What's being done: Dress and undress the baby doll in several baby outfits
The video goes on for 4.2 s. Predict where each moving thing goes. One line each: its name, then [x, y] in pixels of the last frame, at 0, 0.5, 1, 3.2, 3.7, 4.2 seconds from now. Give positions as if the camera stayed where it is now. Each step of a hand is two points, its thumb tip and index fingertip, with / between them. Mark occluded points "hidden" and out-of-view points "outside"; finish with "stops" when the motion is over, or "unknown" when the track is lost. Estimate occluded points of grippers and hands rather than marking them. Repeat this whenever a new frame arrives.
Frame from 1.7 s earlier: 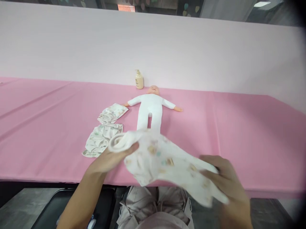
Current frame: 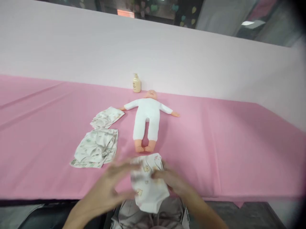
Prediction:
baby doll with white body: [148, 113] [148, 113] [148, 113] [119, 105] [122, 104] [122, 104]
baby top with yellow print: [149, 182] hidden hidden [80, 113] stops
left hand: [132, 187]/[140, 165] [113, 145]/[114, 137] [77, 147]/[84, 141] [107, 127]/[104, 122] [114, 130]/[118, 127] [145, 145]/[150, 140]

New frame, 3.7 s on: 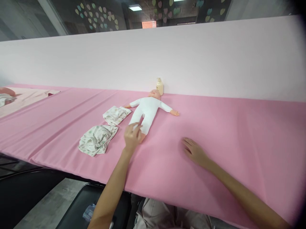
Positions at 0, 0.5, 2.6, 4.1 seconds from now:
baby top with green print: [97, 139] [97, 139] hidden [184, 110]
left hand: [141, 131]/[144, 128] [169, 148]/[174, 143] [194, 204]/[203, 192] [169, 106]/[165, 104]
right hand: [185, 147]/[181, 140] [201, 150]/[197, 143] unknown

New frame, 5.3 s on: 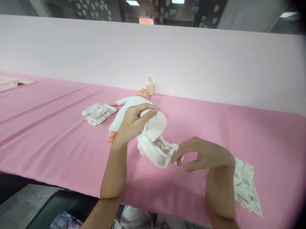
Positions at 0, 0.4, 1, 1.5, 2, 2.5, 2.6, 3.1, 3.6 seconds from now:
baby top with green print: [155, 141] [154, 141] [178, 141] [157, 152] [156, 133] [167, 135] [171, 139] [178, 146] [190, 151]
left hand: [157, 111]/[160, 111] [152, 105]/[155, 108] [162, 124]/[163, 114] [153, 108]/[151, 113] [136, 96]/[151, 100] [135, 113]/[132, 108] [159, 123]/[159, 115] [165, 122]/[167, 120] [155, 117]/[158, 116]

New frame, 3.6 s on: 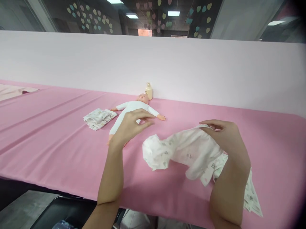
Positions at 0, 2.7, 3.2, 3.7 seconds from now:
baby top with green print: [186, 151] hidden [173, 162] [169, 140]

